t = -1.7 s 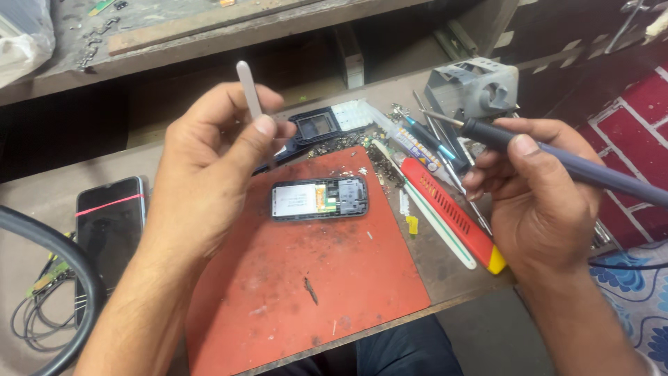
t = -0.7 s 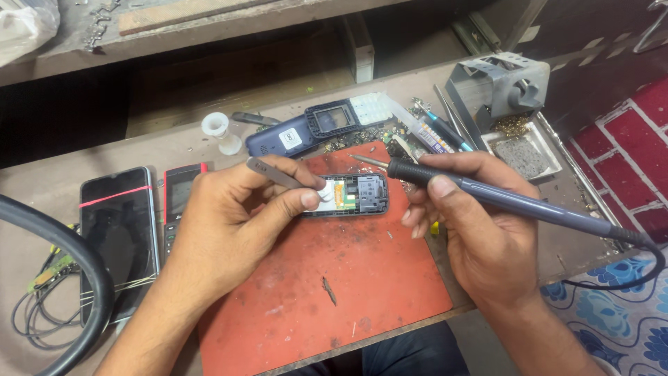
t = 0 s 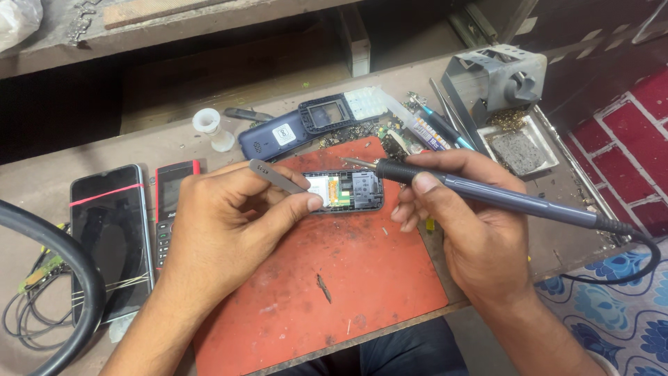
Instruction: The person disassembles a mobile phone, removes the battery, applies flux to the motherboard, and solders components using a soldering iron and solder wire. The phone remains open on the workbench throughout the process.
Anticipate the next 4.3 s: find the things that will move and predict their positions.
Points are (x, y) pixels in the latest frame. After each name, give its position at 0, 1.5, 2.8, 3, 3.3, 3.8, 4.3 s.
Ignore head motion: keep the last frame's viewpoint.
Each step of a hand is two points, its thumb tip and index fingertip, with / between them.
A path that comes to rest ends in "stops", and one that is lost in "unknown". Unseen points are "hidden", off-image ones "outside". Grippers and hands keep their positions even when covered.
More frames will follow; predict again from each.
metal tweezers: (287, 185) (304, 209) (282, 194) (276, 189) (267, 201) (290, 198) (319, 206)
left hand: (310, 201)/(301, 195) (326, 216)/(316, 201) (321, 206)/(311, 193) (310, 201)/(296, 191) (291, 199)/(262, 201) (308, 211)/(301, 180) (304, 219)/(303, 201)

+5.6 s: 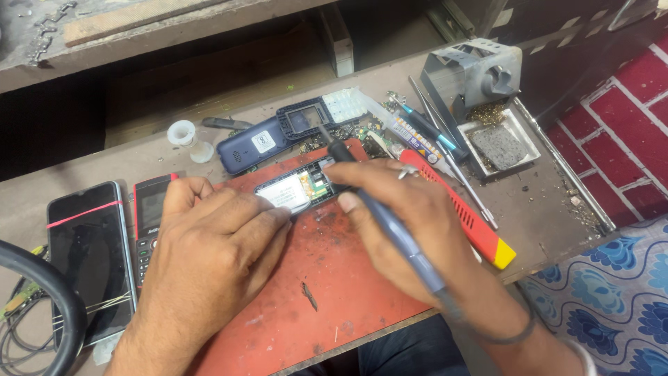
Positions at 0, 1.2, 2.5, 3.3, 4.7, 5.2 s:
blue-grey soldering iron: (388, 222) (379, 230) (434, 208) (418, 223) stops
left hand: (288, 226)/(282, 218) (281, 229)/(280, 208) stops
right hand: (350, 197)/(336, 170) (344, 208)/(327, 179) (370, 198)/(371, 180) (360, 212)/(360, 198) stops

